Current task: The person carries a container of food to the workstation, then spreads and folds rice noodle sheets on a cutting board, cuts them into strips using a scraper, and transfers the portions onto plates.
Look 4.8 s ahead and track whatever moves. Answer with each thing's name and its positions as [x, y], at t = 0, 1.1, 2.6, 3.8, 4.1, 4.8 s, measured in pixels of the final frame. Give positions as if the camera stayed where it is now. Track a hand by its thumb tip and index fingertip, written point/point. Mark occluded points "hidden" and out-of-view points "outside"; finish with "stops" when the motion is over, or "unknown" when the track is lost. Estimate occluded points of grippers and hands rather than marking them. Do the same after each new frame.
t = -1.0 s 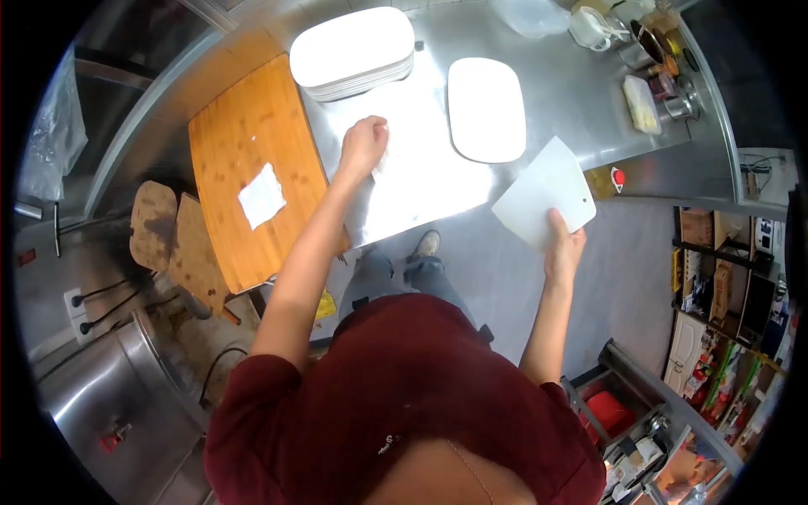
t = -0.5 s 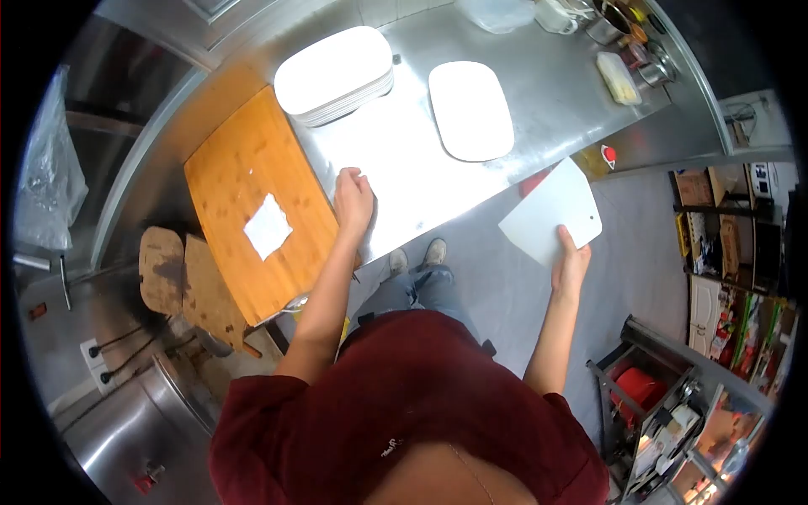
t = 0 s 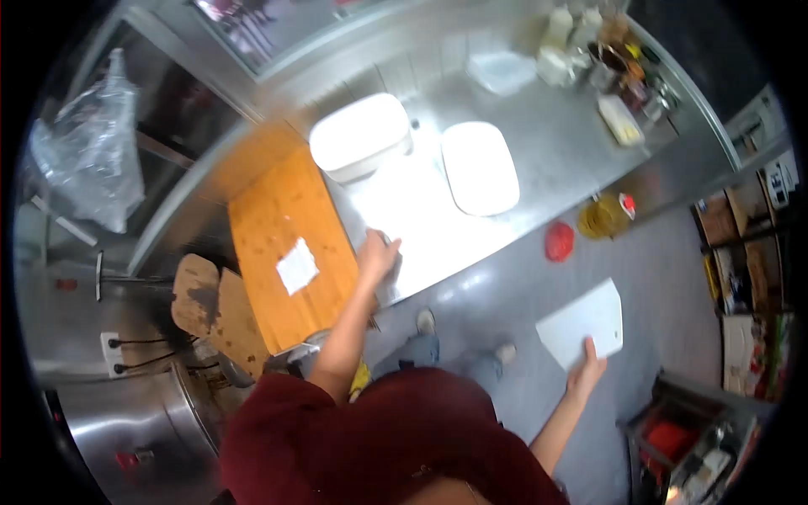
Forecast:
white plastic dough scraper: [582, 324] [622, 360] [564, 324] [263, 261] [268, 267] [270, 273]
white oval plate: [393, 210] [556, 297] [460, 269] hidden hidden hidden
folded white rice noodle sheet: [297, 266] [297, 266] [297, 266] [288, 271] [288, 271] [282, 259]
left hand: [394, 240]/[383, 244] [546, 330]/[541, 321] [447, 262]/[444, 257] [306, 290]/[299, 280] [306, 289]/[297, 279] [313, 293]/[303, 280]
right hand: [588, 338]/[596, 329] [626, 370]/[626, 366] [570, 328]/[569, 326] [282, 260]/[276, 259] [288, 266]/[282, 264] [291, 276]/[285, 274]

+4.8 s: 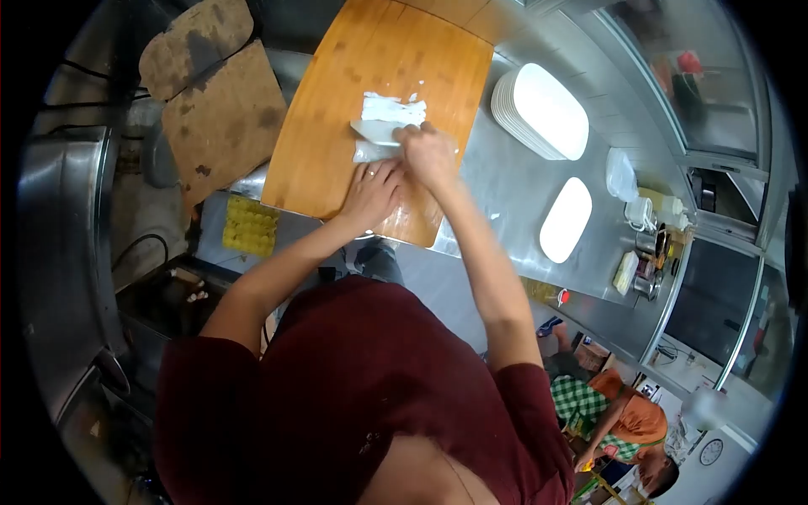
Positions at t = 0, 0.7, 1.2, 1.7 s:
white plastic dough scraper: [380, 131] [378, 154] [376, 154] [442, 171]
left hand: [398, 192]/[400, 169] [395, 197]/[397, 174] [391, 199]/[393, 180] [355, 137]/[355, 124]
right hand: [407, 163]/[399, 152] [409, 174]/[400, 167] [407, 178]/[399, 167] [456, 198]/[453, 182]

